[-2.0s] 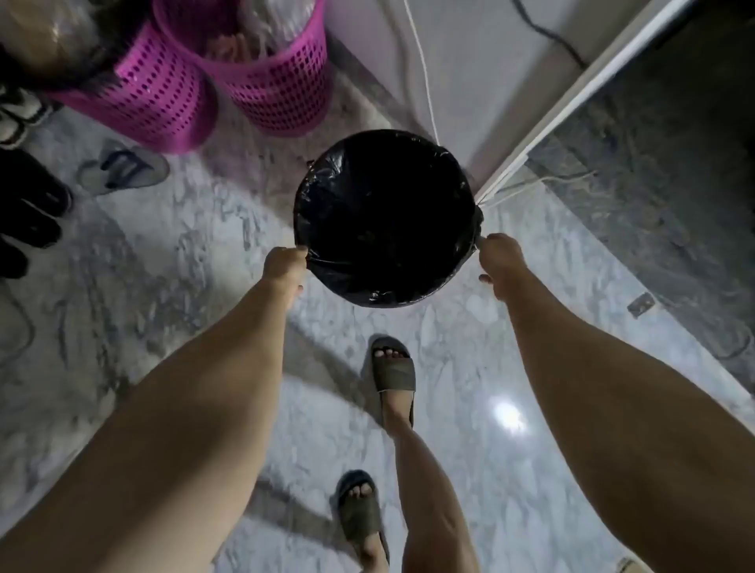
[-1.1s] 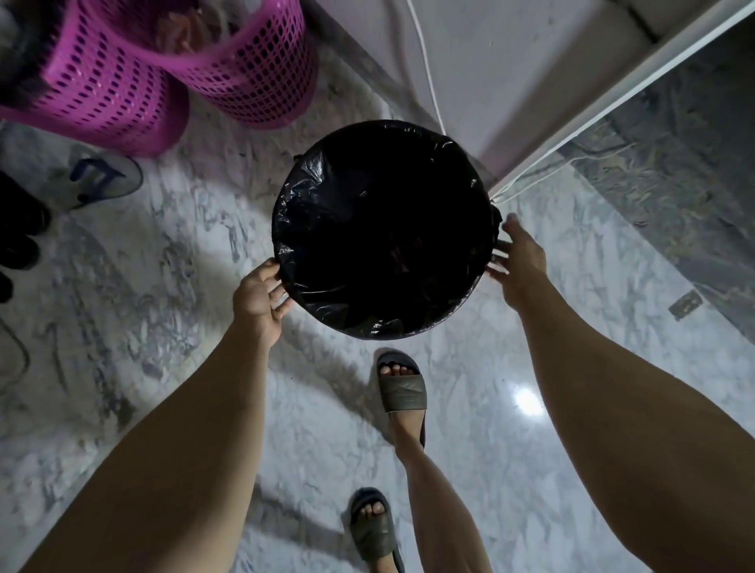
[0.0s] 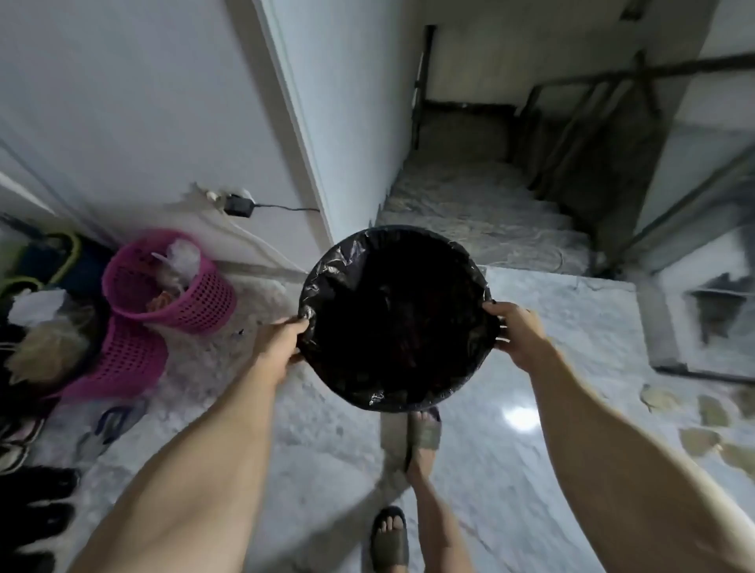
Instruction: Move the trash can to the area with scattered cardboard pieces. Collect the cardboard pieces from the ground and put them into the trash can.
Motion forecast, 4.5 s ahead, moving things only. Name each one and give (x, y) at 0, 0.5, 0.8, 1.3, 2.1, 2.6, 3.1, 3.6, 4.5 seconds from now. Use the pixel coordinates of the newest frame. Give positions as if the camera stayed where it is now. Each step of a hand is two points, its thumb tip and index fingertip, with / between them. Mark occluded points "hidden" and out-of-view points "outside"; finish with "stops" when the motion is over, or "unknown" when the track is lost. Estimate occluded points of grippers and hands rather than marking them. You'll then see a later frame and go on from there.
pink trash can with black liner: (396, 319) (669, 559) outside hidden outside outside outside stops
left hand: (308, 323)/(310, 321) (598, 512)/(604, 513) outside unknown
right hand: (486, 311)/(484, 312) outside unknown

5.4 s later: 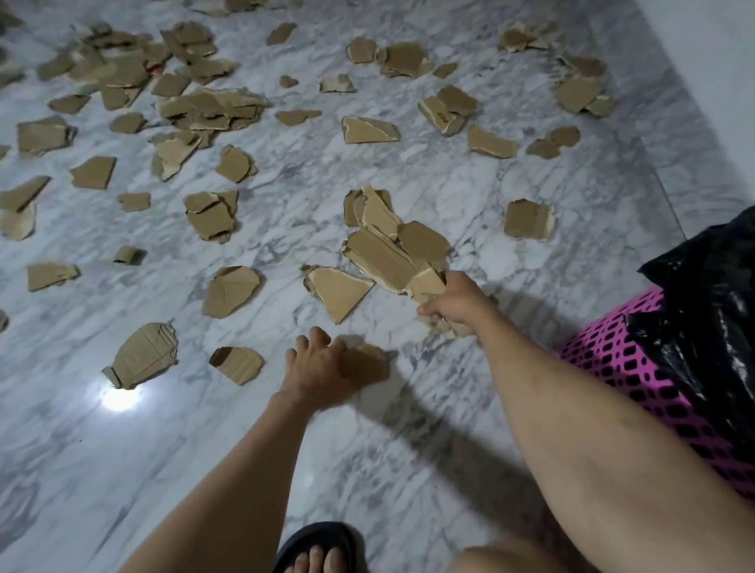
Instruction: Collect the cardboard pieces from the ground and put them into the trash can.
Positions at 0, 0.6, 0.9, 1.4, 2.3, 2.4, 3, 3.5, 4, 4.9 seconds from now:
bunch of brown cardboard pieces: (354, 369) (248, 347) (244, 350) (244, 292) (388, 214) (387, 212) (382, 224) (389, 234) (396, 214) (457, 133)
bunch of light tan cardboard pieces: (434, 298) (388, 272) (372, 241) (318, 287) (394, 268) (388, 267) (480, 297) (480, 289) (525, 201) (531, 207)
left hand: (357, 378)/(345, 348) (251, 359)/(223, 355) (247, 364)/(221, 339) (256, 302)/(215, 286) (380, 228)/(372, 203) (382, 233)/(370, 194) (382, 241)/(374, 205) (397, 248)/(377, 216) (407, 214)/(375, 187) (466, 138)/(443, 116)
right hand: (417, 311)/(427, 289) (382, 296)/(403, 254) (367, 275)/(388, 246) (323, 309)/(343, 271) (391, 296)/(428, 251) (391, 297)/(424, 257) (458, 298)/(504, 305) (473, 289)/(484, 291) (503, 207)/(524, 201) (514, 207)/(551, 218)

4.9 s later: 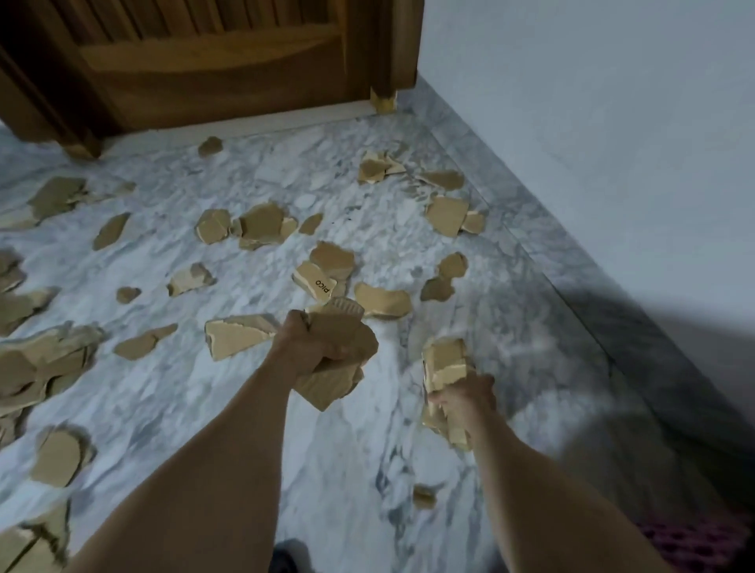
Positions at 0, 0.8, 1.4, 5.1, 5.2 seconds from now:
bunch of brown cardboard pieces: (334, 354) (386, 311) (384, 305) (386, 171) (385, 175)
bunch of light tan cardboard pieces: (447, 384) (453, 299) (432, 280) (448, 162) (438, 165)
left hand: (348, 351)/(314, 325) (387, 319)/(384, 285) (386, 305)/(375, 281) (390, 172)/(373, 155) (388, 174)/(374, 158)
right hand: (430, 394)/(472, 383) (434, 314)/(462, 297) (413, 286)/(456, 280) (447, 179)/(453, 169) (439, 178)/(445, 168)

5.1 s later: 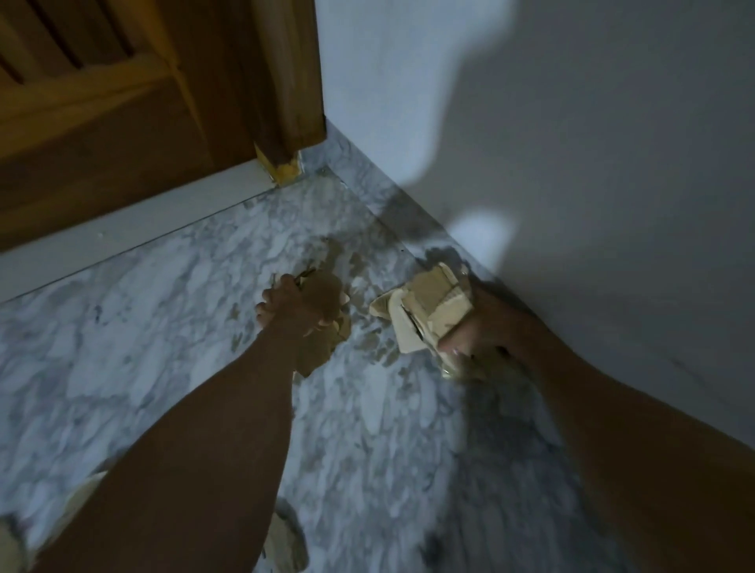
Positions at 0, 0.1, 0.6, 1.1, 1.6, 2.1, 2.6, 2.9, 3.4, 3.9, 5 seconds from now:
bunch of brown cardboard pieces: (320, 317) (320, 325) (293, 371) (330, 320) (336, 318) (278, 338) (252, 380) (122, 516) (132, 554) outside outside
bunch of light tan cardboard pieces: (429, 312) (413, 313) (405, 330) (406, 330) (406, 330) (400, 327) (367, 359) (251, 524) outside (195, 539) outside
left hand: (328, 321)/(291, 290) (327, 327)/(293, 296) (315, 377)/(280, 336) (344, 313)/(317, 295) (354, 315)/(317, 275) (297, 328)/(267, 309) (269, 386)/(246, 374) (139, 502)/(101, 478) (155, 565)/(74, 530) outside/(59, 560) outside
right hand: (440, 356)/(438, 316) (424, 349)/(421, 310) (411, 366)/(421, 301) (410, 369)/(433, 298) (413, 365)/(433, 297) (417, 341)/(432, 299) (353, 396)/(385, 339) outside/(264, 468) outside/(261, 527) (246, 555)/(203, 480) outside

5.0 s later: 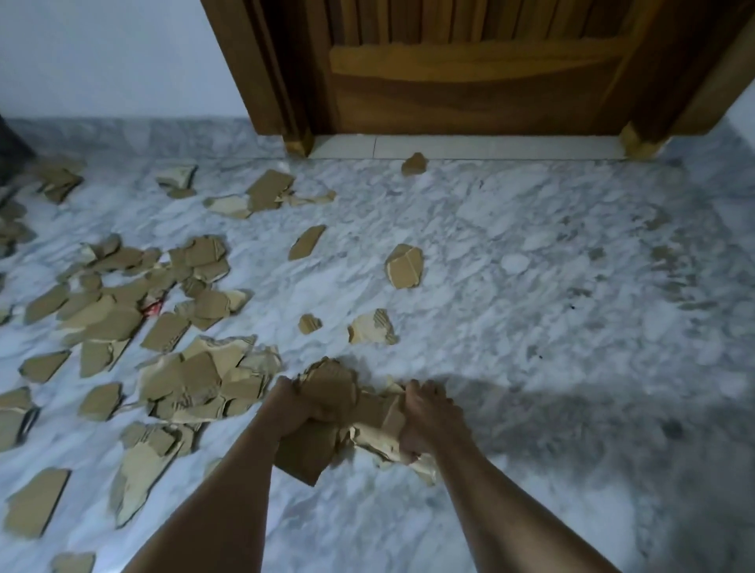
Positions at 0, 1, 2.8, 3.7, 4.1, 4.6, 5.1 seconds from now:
bunch of brown cardboard pieces: (316, 416) (291, 357) hidden (339, 259) (230, 295) (200, 374) (153, 379)
bunch of light tan cardboard pieces: (386, 425) (360, 333) (489, 299) (484, 295) (329, 299) (310, 329) (258, 367)
left hand: (338, 424)/(311, 399) (305, 358)/(299, 332) unknown
right hand: (406, 454)/(411, 399) (357, 356)/(379, 310) (462, 300)/(503, 293) (456, 305)/(489, 294) (320, 315)/(333, 287) (301, 352)/(314, 317) (254, 397)/(262, 327)

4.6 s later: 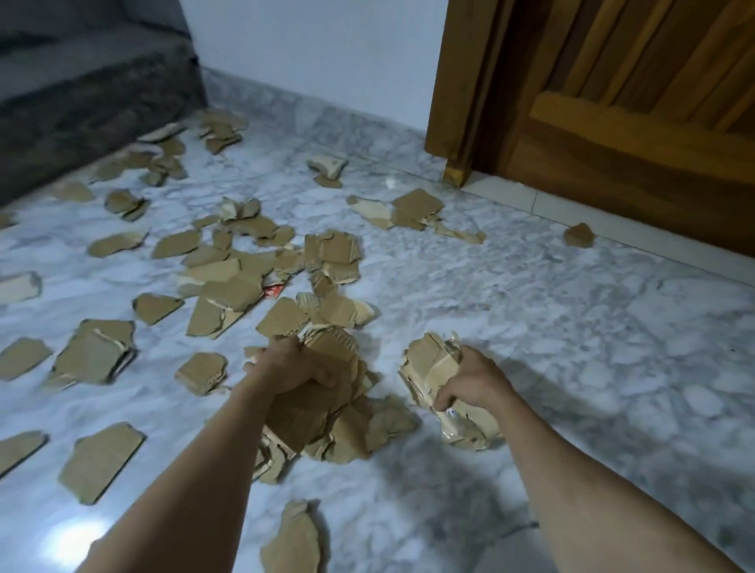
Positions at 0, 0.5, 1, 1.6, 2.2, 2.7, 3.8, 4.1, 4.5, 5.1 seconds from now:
bunch of brown cardboard pieces: (311, 388) (275, 380) (177, 489) (218, 525) (214, 536) (214, 544) outside outside outside (414, 388)
bunch of light tan cardboard pieces: (444, 385) (379, 409) (337, 432) (303, 409) (313, 422) (318, 421) (292, 503) (296, 503) (316, 471) (638, 337)
left hand: (343, 382)/(308, 356) (300, 372)/(284, 350) (201, 479)/(185, 465) (238, 510)/(226, 476) (235, 527)/(225, 509) (234, 533)/(233, 504) outside outside outside (464, 356)/(408, 358)
right hand: (432, 411)/(446, 371) (375, 449)/(390, 360) (347, 471)/(357, 406) (278, 443)/(325, 358) (304, 454)/(334, 372) (302, 452)/(328, 395) (273, 544)/(312, 444) (282, 532)/(324, 427) (290, 494)/(311, 454) (622, 333)/(600, 313)

